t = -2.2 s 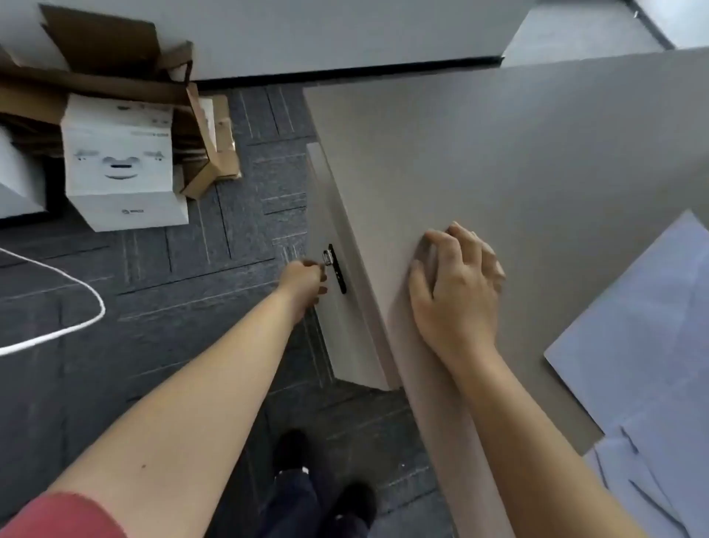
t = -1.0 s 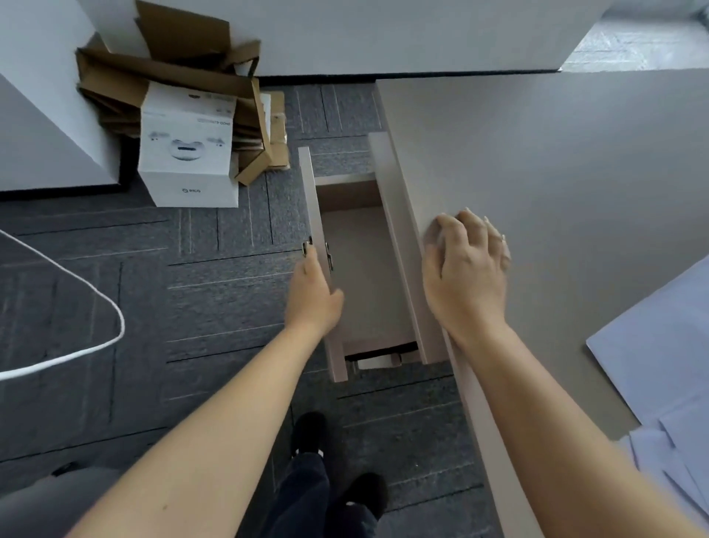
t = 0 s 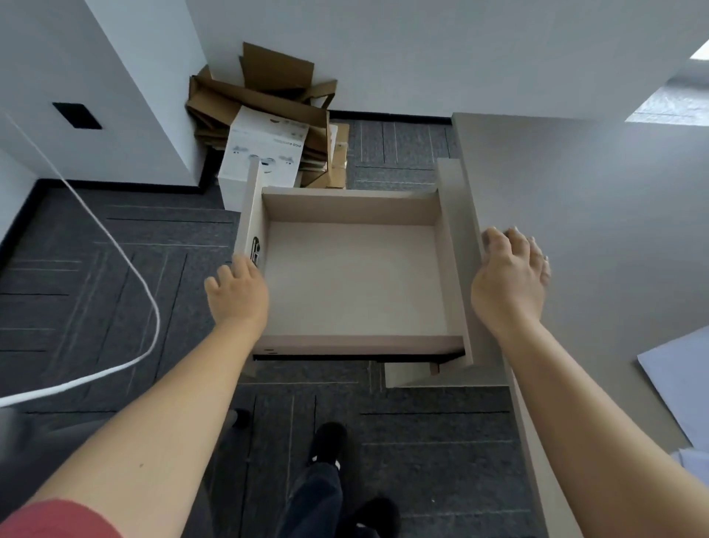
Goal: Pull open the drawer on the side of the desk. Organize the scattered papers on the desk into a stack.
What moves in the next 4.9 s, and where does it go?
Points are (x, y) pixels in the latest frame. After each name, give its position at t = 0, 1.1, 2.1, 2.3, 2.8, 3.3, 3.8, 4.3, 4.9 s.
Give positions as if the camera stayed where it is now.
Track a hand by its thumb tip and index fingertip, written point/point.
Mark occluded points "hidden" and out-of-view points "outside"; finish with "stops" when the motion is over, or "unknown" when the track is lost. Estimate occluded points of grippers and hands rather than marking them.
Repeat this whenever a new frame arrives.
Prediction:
light wood desk drawer: (349, 272) (462, 314) (462, 314) hidden hidden hidden hidden hidden hidden
stack of white papers: (681, 388) (681, 388) outside outside outside outside outside outside outside
left hand: (244, 285)/(240, 257) outside outside outside outside outside outside outside outside
right hand: (497, 265)/(489, 228) outside outside outside outside outside outside outside outside

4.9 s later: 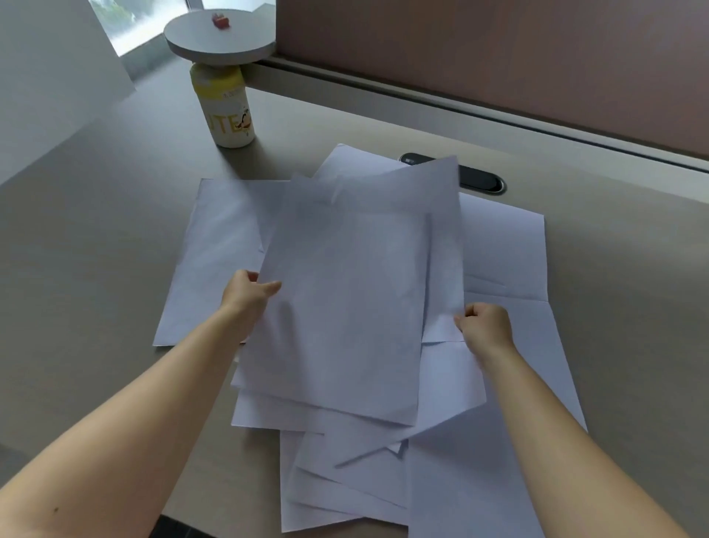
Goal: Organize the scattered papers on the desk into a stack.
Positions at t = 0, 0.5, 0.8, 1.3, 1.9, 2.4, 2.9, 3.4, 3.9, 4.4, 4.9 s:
stack of white papers: (354, 316) (354, 307) (343, 292) (327, 327) (280, 311) (293, 315) (327, 302) (328, 289) (324, 282) (340, 280) (398, 314)
left hand: (281, 279)/(269, 281) (300, 263)/(304, 258) (289, 261)/(292, 246) (263, 289)/(267, 277) (195, 271)/(200, 256) (232, 271)/(238, 260) (248, 245)/(253, 249) (262, 234)/(228, 212) (277, 234)/(283, 231) (269, 245)/(245, 216) (302, 259)/(288, 229)
right hand: (457, 325)/(463, 331) (416, 278)/(442, 257) (401, 265)/(417, 243) (408, 303)/(446, 278) (372, 304)/(415, 286) (384, 241)/(371, 248) (379, 283)/(412, 271) (378, 264)/(428, 250) (376, 253)/(383, 248) (409, 251)/(404, 243) (478, 293)/(475, 282)

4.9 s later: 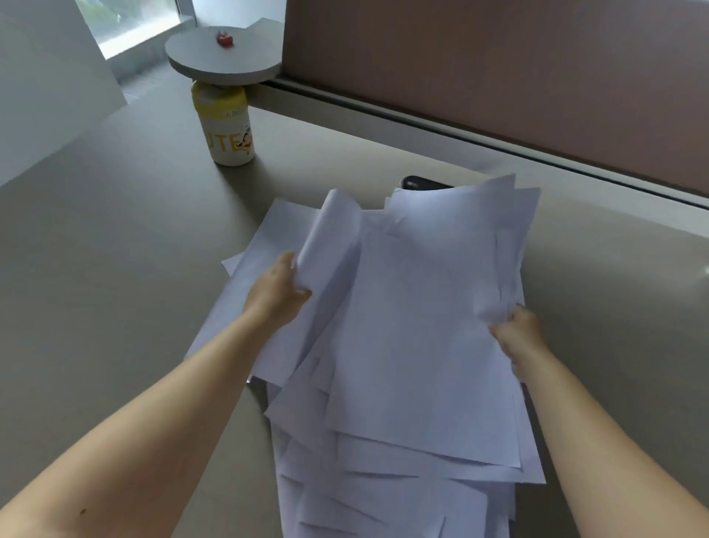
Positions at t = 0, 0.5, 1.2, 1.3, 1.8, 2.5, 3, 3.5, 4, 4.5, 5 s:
stack of white papers: (404, 344) (388, 333) (359, 338) (351, 333) (344, 313) (354, 353) (365, 335) (360, 347) (353, 366) (363, 382) (369, 362)
left hand: (307, 287)/(292, 255) (252, 247)/(259, 261) (277, 295)/(246, 288) (293, 298)/(271, 297) (270, 275)/(238, 257) (275, 300)/(271, 286) (307, 271)/(286, 259) (314, 294)/(256, 260) (294, 318)/(247, 313) (309, 329)/(283, 332) (308, 327)/(307, 310)
right hand: (485, 324)/(481, 311) (457, 311)/(451, 293) (413, 291)/(422, 300) (401, 287)/(411, 293) (395, 291)/(390, 270) (459, 324)/(471, 312) (440, 300)/(453, 285) (408, 304)/(434, 270) (436, 318)/(453, 308) (439, 331)/(448, 329) (431, 316)/(430, 318)

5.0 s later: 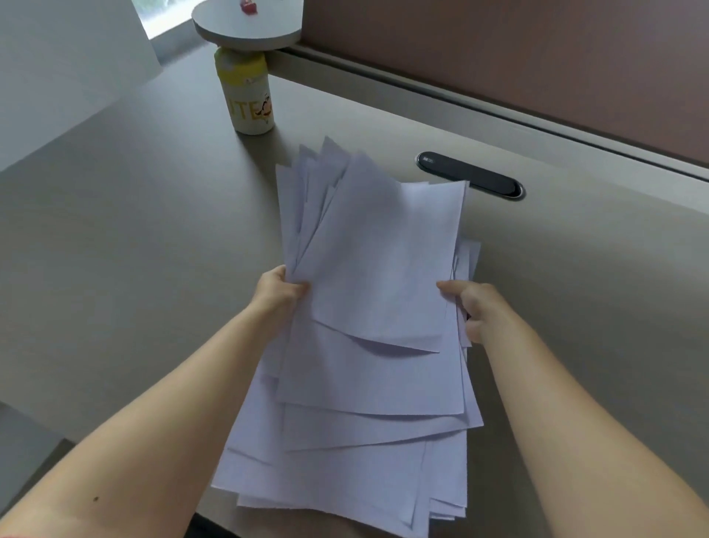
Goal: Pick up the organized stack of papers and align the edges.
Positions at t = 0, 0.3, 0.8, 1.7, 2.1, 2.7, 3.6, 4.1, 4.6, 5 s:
stack of white papers: (366, 327) (340, 278) outside (329, 178) (331, 127) (352, 50) (368, 91) (368, 126) (366, 114) (356, 144)
left hand: (308, 288)/(309, 273) (268, 248)/(271, 234) (199, 106)/(207, 71) (244, 182)/(243, 175) (258, 182)/(250, 164) (289, 109)/(274, 74) (309, 108)/(304, 79) (306, 140)/(309, 117) (308, 54)/(303, 22) (295, 136)/(294, 107)
right hand: (430, 287)/(431, 291) (408, 270)/(402, 261) (428, 120)/(443, 93) (409, 152)/(407, 139) (409, 155)/(412, 149) (408, 124)/(418, 97) (425, 100)/(434, 78) (418, 151)/(426, 131) (430, 77)/(434, 57) (411, 153)/(419, 126)

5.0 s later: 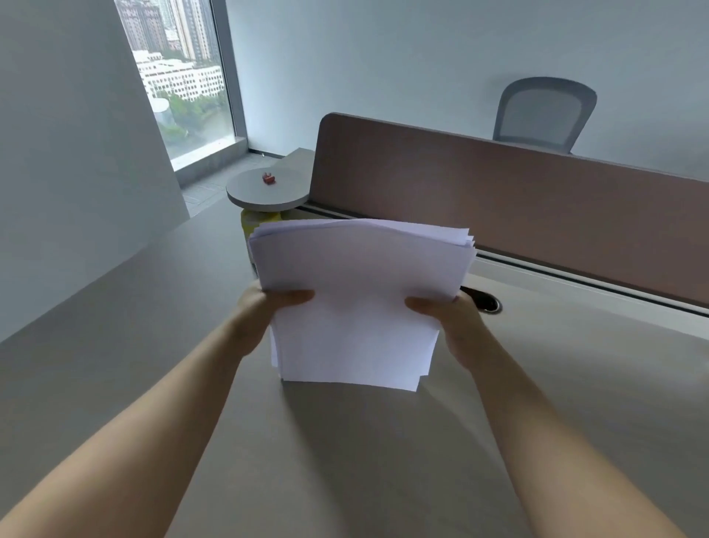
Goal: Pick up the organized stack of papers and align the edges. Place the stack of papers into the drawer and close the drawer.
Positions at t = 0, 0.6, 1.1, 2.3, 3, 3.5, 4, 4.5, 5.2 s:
stack of white papers: (358, 302) (369, 280) (355, 285) (329, 313) (315, 303) (323, 307) (323, 300) (142, 411) outside
left hand: (312, 302)/(310, 275) (312, 296)/(311, 278) (323, 355)/(316, 334) (252, 321)/(254, 311) (232, 306)/(234, 293) (247, 338)/(244, 319) (251, 351)/(250, 336) (15, 525)/(27, 517) outside
right hand: (400, 306)/(404, 286) (409, 290)/(411, 282) (388, 350)/(388, 335) (394, 323)/(400, 305) (393, 303)/(395, 291) (384, 339)/(383, 327) (386, 358)/(381, 353) (267, 379)/(257, 377) (3, 490)/(32, 444)

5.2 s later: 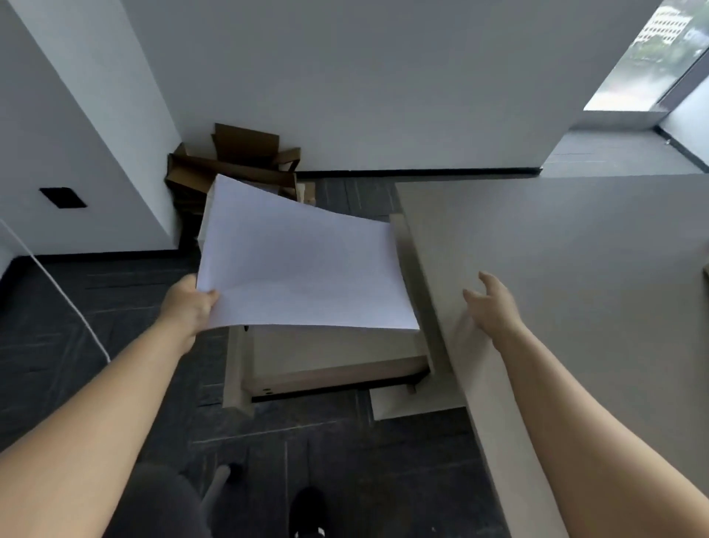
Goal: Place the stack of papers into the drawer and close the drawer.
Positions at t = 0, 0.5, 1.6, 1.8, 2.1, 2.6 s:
light wood desk drawer: (321, 344) (321, 344) (327, 319) (328, 320) (347, 324) (401, 318)
stack of white papers: (301, 264) (331, 295) (346, 324) stops
left hand: (217, 288)/(217, 281) (271, 313)/(270, 307) (260, 331)/(236, 321) (254, 331)/(236, 343) (292, 321)/(269, 338) (389, 314)/(399, 329)
right hand: (463, 287)/(478, 270) (450, 285)/(458, 264) (454, 296)/(456, 278) (461, 306)/(462, 289) (466, 320)/(475, 297) (470, 323)/(474, 294)

